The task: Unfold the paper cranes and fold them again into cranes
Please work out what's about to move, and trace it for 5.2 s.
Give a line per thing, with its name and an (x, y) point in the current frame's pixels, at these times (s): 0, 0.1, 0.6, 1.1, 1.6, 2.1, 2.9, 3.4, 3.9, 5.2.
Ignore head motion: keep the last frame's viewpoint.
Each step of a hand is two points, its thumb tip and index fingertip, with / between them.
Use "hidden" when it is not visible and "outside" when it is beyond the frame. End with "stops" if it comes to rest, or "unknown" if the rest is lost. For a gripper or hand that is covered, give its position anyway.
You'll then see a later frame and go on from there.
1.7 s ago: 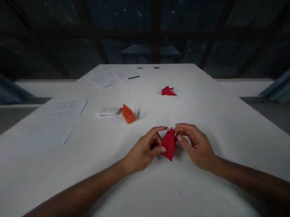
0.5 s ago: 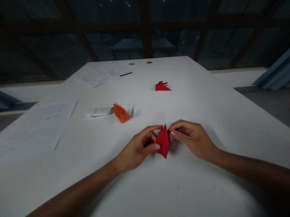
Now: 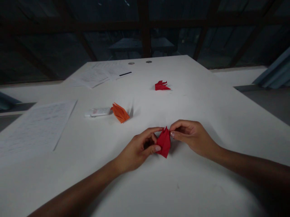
red paper crane: (164, 142) (164, 142) (165, 144) (163, 142) (164, 143) (166, 147) (161, 141) (154, 129) (154, 120) (165, 111)
left hand: (161, 147)/(163, 131) (161, 147)/(163, 131) (162, 149)/(164, 131) (162, 147)/(162, 129) (162, 147)/(164, 130) (163, 149)/(164, 134) (166, 152)/(161, 137) (137, 124)/(137, 114) (133, 120)/(129, 115) (135, 118)/(133, 120)
right hand: (170, 134)/(170, 133) (170, 135)/(170, 133) (172, 138)/(171, 132) (175, 125)/(170, 129) (171, 135)/(172, 138) (170, 138)/(170, 137) (165, 144)/(165, 144) (170, 127)/(173, 129) (174, 121)/(177, 125) (179, 113)/(182, 113)

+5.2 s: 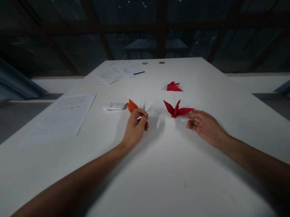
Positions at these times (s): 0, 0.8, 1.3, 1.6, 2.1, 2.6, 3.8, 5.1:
red paper crane: (176, 111) (176, 111) (176, 111) (179, 111) (193, 104) (196, 106) (199, 109) (199, 109)
red paper crane: (174, 87) (174, 87) (174, 87) (174, 87) (174, 87) (174, 87) (171, 88) (163, 132)
orange paper crane: (132, 106) (132, 106) (132, 106) (132, 106) (132, 106) (132, 109) (141, 112) (134, 107)
left hand: (148, 115)/(146, 116) (154, 121)/(153, 120) (159, 128)/(160, 127) (159, 128)/(161, 126) (155, 128)/(158, 125) (135, 111)/(126, 103) (139, 111)/(138, 108) (162, 135)/(163, 125)
right hand: (190, 114)/(194, 114) (187, 118)/(190, 113) (182, 125)/(178, 117) (182, 124)/(180, 112) (191, 114)/(192, 103) (194, 113)/(198, 108) (169, 85)/(172, 80) (173, 138)/(164, 138)

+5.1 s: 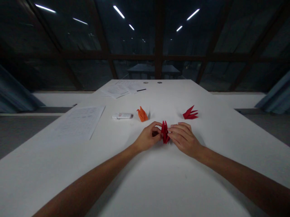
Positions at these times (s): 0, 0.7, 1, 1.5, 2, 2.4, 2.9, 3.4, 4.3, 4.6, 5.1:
left hand: (164, 136)/(164, 129) (163, 134)/(164, 127) (164, 134)/(165, 132) (167, 138)/(163, 138) (168, 143)/(164, 137) (164, 132)/(160, 129) (165, 132)/(159, 127) (165, 136)/(163, 124) (169, 138)/(165, 127) (166, 136)/(163, 125) (168, 136)/(165, 125)
right hand: (173, 138)/(166, 136) (168, 136)/(168, 132) (169, 132)/(171, 136) (167, 136)/(167, 134) (169, 135)/(169, 135) (166, 139)/(168, 134) (170, 136)/(172, 132) (167, 143)/(167, 138) (170, 135)/(169, 134) (169, 136)/(171, 128) (171, 133)/(171, 131)

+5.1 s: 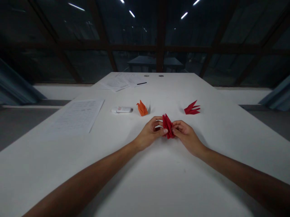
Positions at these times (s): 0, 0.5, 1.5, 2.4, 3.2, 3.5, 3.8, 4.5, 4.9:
left hand: (168, 131)/(165, 120) (169, 132)/(166, 122) (171, 135)/(165, 129) (170, 131)/(165, 124) (171, 132)/(167, 129) (168, 129)/(165, 129) (166, 127)/(163, 125) (169, 132)/(162, 122) (169, 132)/(166, 118)

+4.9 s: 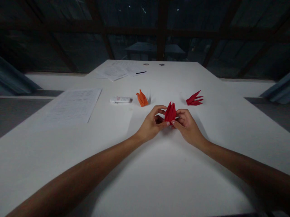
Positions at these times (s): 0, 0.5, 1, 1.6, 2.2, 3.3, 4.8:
red paper crane: (170, 114) (171, 116) (169, 123) (166, 122) (164, 122) (160, 118) (170, 118)
left hand: (171, 124)/(167, 110) (170, 119)/(170, 111) (168, 117)/(165, 112) (166, 116)/(165, 116) (165, 116)/(164, 116) (158, 109)/(156, 111) (168, 118)/(168, 113)
right hand: (172, 121)/(176, 114) (171, 126)/(173, 125) (172, 124)/(174, 118) (172, 128)/(176, 110) (172, 129)/(170, 116) (167, 130)/(165, 130) (170, 121)/(170, 125)

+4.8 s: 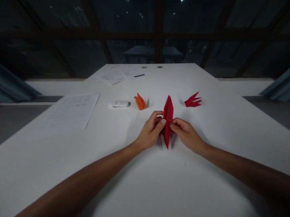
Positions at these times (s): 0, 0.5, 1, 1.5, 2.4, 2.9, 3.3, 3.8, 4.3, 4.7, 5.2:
left hand: (166, 121)/(166, 116) (168, 125)/(165, 115) (166, 123)/(170, 112) (169, 124)/(165, 121) (169, 126)/(164, 110) (171, 131)/(168, 112) (168, 126)/(166, 117) (164, 119)/(161, 120) (164, 126)/(161, 122) (164, 121)/(162, 122) (162, 116)/(161, 108)
right hand: (169, 124)/(169, 128) (169, 123)/(164, 127) (169, 123)/(170, 131) (170, 125)/(172, 113) (172, 122)/(174, 116) (171, 123)/(172, 119) (174, 125)/(172, 118) (173, 125)/(171, 120) (172, 124)/(170, 123) (173, 121)/(173, 121) (173, 119)/(173, 113)

